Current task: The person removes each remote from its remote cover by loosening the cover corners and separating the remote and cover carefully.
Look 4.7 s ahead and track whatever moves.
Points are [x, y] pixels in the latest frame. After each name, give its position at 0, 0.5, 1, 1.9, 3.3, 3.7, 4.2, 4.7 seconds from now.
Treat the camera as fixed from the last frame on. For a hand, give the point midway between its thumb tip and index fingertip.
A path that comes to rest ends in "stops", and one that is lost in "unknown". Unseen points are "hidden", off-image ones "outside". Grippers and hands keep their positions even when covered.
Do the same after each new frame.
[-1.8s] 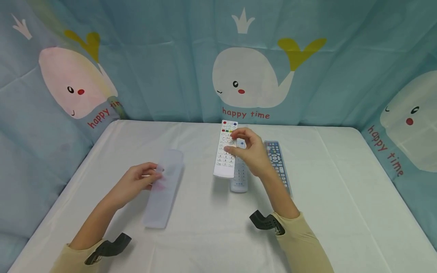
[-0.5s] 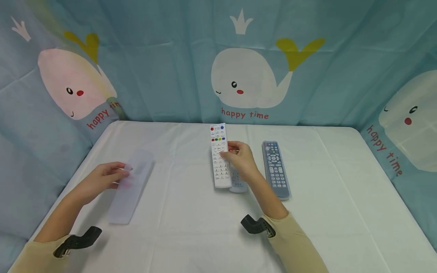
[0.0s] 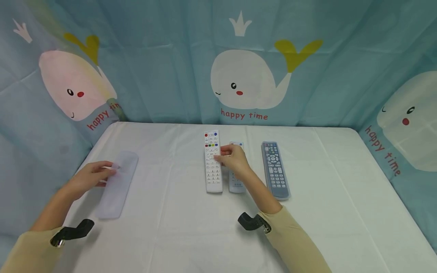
left hand: [107, 170] [107, 168] [117, 156] [184, 154] [198, 155] [197, 156] [195, 154] [201, 148]
right hand: [213, 153] [210, 157] [209, 157] [210, 157] [209, 157] [209, 161] [214, 157] [227, 152]

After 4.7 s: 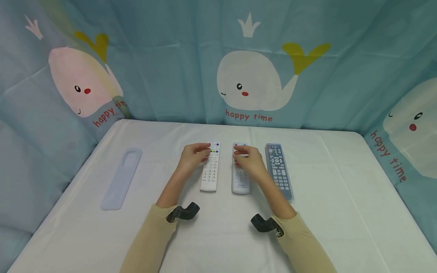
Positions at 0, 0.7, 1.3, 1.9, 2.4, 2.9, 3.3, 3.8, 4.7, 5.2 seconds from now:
white remote in translucent cover: [240, 168] [240, 168] [241, 168] [242, 165] [242, 161] [241, 161] [242, 159] stops
left hand: [205, 148] [227, 154] [230, 158] [231, 156] [231, 153] [230, 155] [231, 151] [231, 149] [235, 157] [231, 151]
right hand: [231, 152] [244, 152] [243, 159] [245, 156] [245, 153] [244, 154] [245, 152] [251, 148] stops

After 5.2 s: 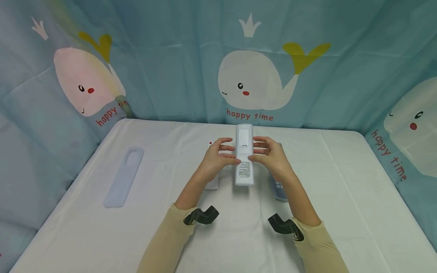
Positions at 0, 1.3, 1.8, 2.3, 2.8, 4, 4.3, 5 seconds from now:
left hand: [232, 150] [234, 143] [234, 139] [234, 136] [235, 138] [235, 140] [235, 140] [229, 140]
right hand: [248, 147] [246, 142] [245, 140] [245, 136] [244, 136] [242, 136] stops

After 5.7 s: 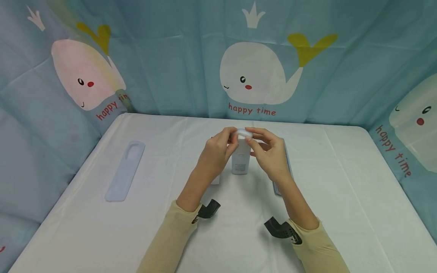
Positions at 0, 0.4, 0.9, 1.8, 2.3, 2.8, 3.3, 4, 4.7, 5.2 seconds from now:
right hand: [243, 134] [242, 135] [245, 137] [247, 136] [247, 135] [248, 134] [250, 134] [253, 132] [253, 129] [251, 136]

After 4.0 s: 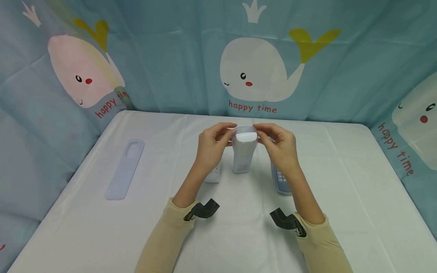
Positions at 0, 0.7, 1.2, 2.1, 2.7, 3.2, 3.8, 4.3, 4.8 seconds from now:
left hand: [232, 129] [228, 127] [229, 138] [234, 152] [235, 152] [234, 153] [234, 156] stops
right hand: [253, 130] [253, 128] [252, 135] [246, 150] [245, 151] [245, 152] [245, 153] [245, 155] [244, 158]

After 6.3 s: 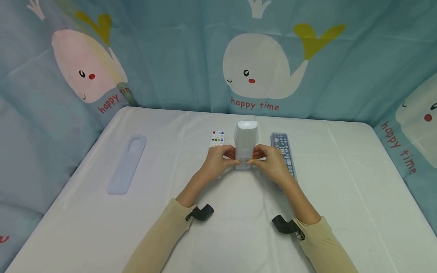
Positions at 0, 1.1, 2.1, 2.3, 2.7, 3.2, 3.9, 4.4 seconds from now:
white remote in translucent cover: [245, 146] [247, 144] [250, 149] [252, 151] [252, 152] [246, 148] [242, 148] [245, 141]
left hand: [236, 159] [238, 154] [239, 158] [240, 161] [239, 161] [229, 149] [223, 145] [208, 135]
right hand: [246, 158] [247, 155] [270, 134] [272, 133] [270, 134] [269, 133] [261, 145] [267, 140]

